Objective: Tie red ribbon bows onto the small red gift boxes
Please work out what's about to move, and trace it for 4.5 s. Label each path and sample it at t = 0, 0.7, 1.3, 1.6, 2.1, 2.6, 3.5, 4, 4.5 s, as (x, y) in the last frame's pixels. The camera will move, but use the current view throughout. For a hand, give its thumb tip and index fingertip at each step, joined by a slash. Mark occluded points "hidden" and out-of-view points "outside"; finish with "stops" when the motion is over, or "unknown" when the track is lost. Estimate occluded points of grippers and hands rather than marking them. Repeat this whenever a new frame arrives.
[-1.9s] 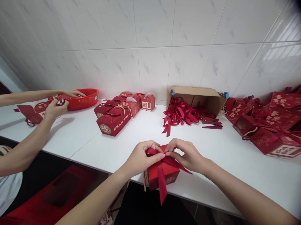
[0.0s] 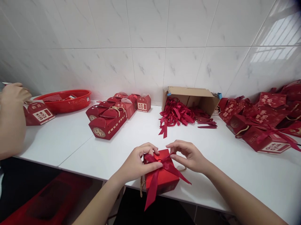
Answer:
red gift box with gold rope handles: (161, 175) (159, 177) (161, 178) (161, 182) (159, 182) (166, 176) (242, 134) stops
red satin ribbon: (163, 163) (162, 162) (163, 165) (164, 166) (162, 170) (166, 164) (249, 127) stops
left hand: (162, 166)/(149, 164) (160, 161)/(159, 163) (161, 166)/(147, 169) (161, 166)/(152, 173) (159, 170)/(148, 175) (142, 157)/(143, 149) (148, 167)/(151, 162) stops
right hand: (171, 157)/(166, 149) (168, 162)/(171, 165) (168, 162)/(174, 166) (168, 163)/(173, 167) (169, 166)/(172, 171) (182, 197)/(169, 155) (187, 179)/(185, 164) stops

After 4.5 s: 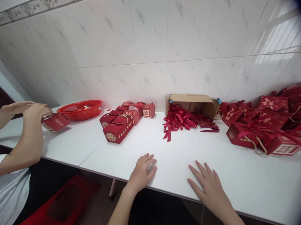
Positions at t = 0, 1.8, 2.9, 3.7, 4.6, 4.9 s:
red gift box with gold lettering: (116, 132) (116, 132) (156, 154) (157, 154) (156, 153) (156, 156)
red satin ribbon: hidden hidden (181, 115) (164, 140) (181, 136) (166, 155)
left hand: (155, 167)/(157, 162) (173, 181)/(186, 187) (151, 161)/(148, 139) (157, 143)/(158, 145) (147, 146)/(143, 146) (143, 147)/(139, 147)
right hand: (190, 179)/(189, 166) (193, 181)/(191, 168) (182, 114)/(184, 117) (163, 141)/(168, 147) (192, 112)/(190, 116) (154, 142)/(151, 146)

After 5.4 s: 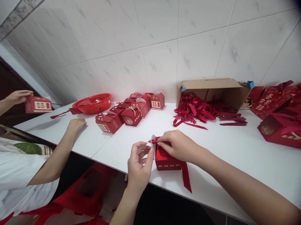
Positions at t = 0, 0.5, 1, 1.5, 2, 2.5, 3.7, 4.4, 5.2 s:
red gift box with gold lettering: (168, 156) (169, 155) (168, 153) (167, 153) (168, 154) (169, 155) (171, 157) (168, 166) (166, 178)
red satin ribbon: (181, 157) (176, 151) (168, 145) (171, 142) (173, 143) (173, 147) (169, 142) (170, 143) (169, 145)
left hand: (152, 149)/(147, 146) (149, 141)/(149, 146) (140, 147)/(139, 144) (153, 145)/(151, 155) (147, 140)/(139, 150) (152, 148)/(141, 155) (130, 140)/(134, 139) (130, 114)/(129, 117) (143, 95)/(147, 95)
right hand: (162, 142)/(159, 148) (164, 138)/(161, 137) (179, 150)/(179, 147) (189, 144)/(196, 151) (203, 141)/(212, 149) (200, 150)/(207, 154) (208, 130)/(206, 130) (207, 96)/(207, 100) (188, 92)/(183, 87)

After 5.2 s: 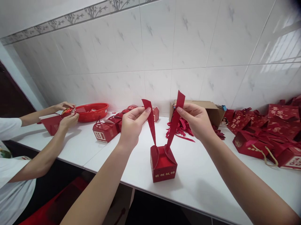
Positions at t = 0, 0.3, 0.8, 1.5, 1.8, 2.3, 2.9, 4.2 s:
red satin ribbon: (166, 144) (167, 143) (167, 143) (170, 148) (166, 123) (163, 131) (165, 128) (165, 156)
left hand: (151, 109)/(152, 109) (152, 106)/(153, 109) (153, 104)/(155, 107) (157, 109)/(158, 112) (170, 122)/(159, 118) (164, 126)/(156, 121) (160, 121)/(159, 115) (133, 154)/(135, 153)
right hand: (178, 109)/(176, 106) (178, 109)/(174, 107) (181, 105)/(177, 105) (180, 110)/(178, 110) (170, 123)/(165, 122) (170, 127)/(162, 130) (174, 125)/(167, 123) (202, 145)/(203, 143)

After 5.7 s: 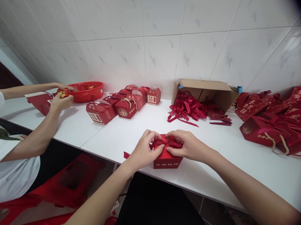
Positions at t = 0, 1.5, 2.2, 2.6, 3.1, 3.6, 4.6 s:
red satin ribbon: (165, 142) (177, 137) (169, 137) (166, 142) (161, 142) (167, 139) (164, 139)
left hand: (162, 145)/(162, 142) (175, 147)/(169, 136) (166, 137)/(167, 134) (160, 138)/(154, 143) (169, 133)/(162, 145) (167, 143)/(163, 140) (159, 142)/(162, 142)
right hand: (169, 149)/(166, 142) (190, 132)/(191, 141) (171, 140)/(168, 144) (171, 140)/(167, 144) (167, 143)/(161, 142) (165, 142)/(166, 151) (167, 142)/(163, 142)

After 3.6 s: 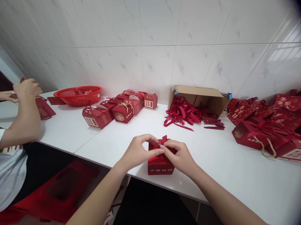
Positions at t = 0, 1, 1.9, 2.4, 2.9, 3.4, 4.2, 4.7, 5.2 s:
red satin ribbon: (162, 143) (159, 144) (161, 147) (162, 153) (159, 151) (159, 159) stops
left hand: (162, 147)/(158, 145) (154, 147)/(157, 146) (160, 150)/(160, 148) (157, 150)/(161, 151) (154, 151)/(156, 151) (151, 149)/(153, 150) (156, 155)/(154, 155) (156, 151)/(156, 153) (157, 160)/(153, 159)
right hand: (161, 146)/(161, 155) (162, 147)/(159, 146) (162, 146)/(159, 151) (171, 156)/(168, 147) (164, 148)/(159, 145) (166, 157)/(154, 158) (166, 157)/(156, 163) stops

